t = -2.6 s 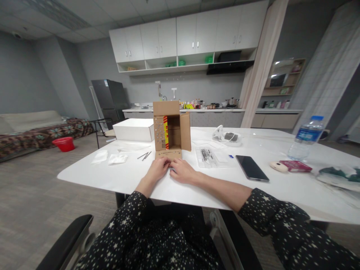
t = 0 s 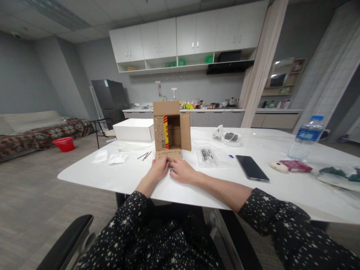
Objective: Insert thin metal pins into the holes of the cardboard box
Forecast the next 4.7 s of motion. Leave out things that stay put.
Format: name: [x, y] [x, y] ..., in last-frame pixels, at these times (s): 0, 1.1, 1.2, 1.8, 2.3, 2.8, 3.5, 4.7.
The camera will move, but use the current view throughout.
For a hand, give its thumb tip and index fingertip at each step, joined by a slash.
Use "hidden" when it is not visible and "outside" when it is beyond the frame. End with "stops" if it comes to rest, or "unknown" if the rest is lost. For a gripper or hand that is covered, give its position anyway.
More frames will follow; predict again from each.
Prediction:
left hand: [168, 162]/[169, 163] [169, 163]/[173, 161] [169, 163]/[173, 162] [168, 160]/[169, 159] [167, 158]/[169, 158] [167, 159]/[168, 158] [166, 164]/[169, 156] [168, 162]/[171, 154]

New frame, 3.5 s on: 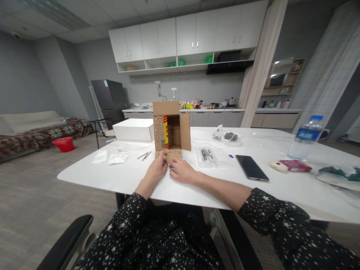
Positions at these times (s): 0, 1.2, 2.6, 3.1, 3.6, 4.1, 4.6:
left hand: [166, 164]/[168, 156] [168, 162]/[171, 154] [167, 164]/[168, 164] [166, 162]/[167, 159] [167, 160]/[169, 157] [168, 161]/[171, 157] [169, 163]/[174, 155]

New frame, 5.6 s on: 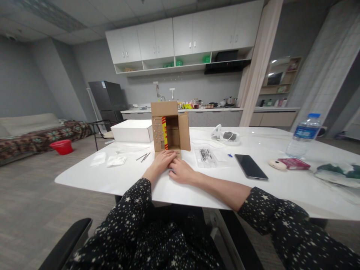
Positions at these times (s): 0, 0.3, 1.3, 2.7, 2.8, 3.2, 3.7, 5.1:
left hand: [173, 161]/[179, 155] [173, 161]/[179, 157] [171, 161]/[175, 157] [172, 162]/[176, 157] [172, 161]/[176, 157] [174, 154]/[178, 152] [174, 152]/[178, 151] [172, 150]/[173, 150]

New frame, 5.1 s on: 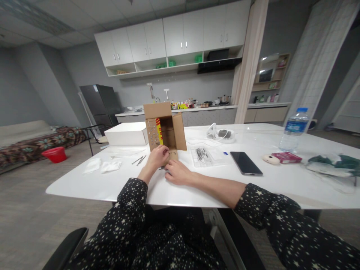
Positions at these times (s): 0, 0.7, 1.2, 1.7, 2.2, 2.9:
left hand: [167, 152]/[169, 152] [163, 155]/[165, 155] [165, 160]/[166, 161] [166, 160]/[166, 161] [164, 165]/[165, 166] [162, 157]/[161, 159]

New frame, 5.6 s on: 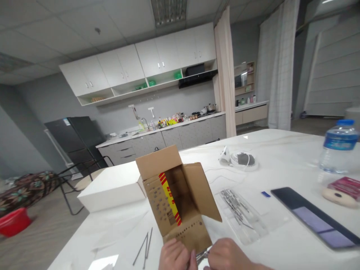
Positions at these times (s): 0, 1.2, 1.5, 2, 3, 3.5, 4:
small bunch of metal pins: [202, 256] [198, 267] [198, 269] stops
left hand: [187, 248]/[188, 264] [178, 240]/[174, 257] [181, 243]/[177, 260] [179, 242]/[175, 258] [179, 243]/[175, 257] [172, 242]/[170, 255] [172, 250]/[170, 260]
right hand: [204, 264]/outside [207, 269]/outside outside [207, 267]/outside stops

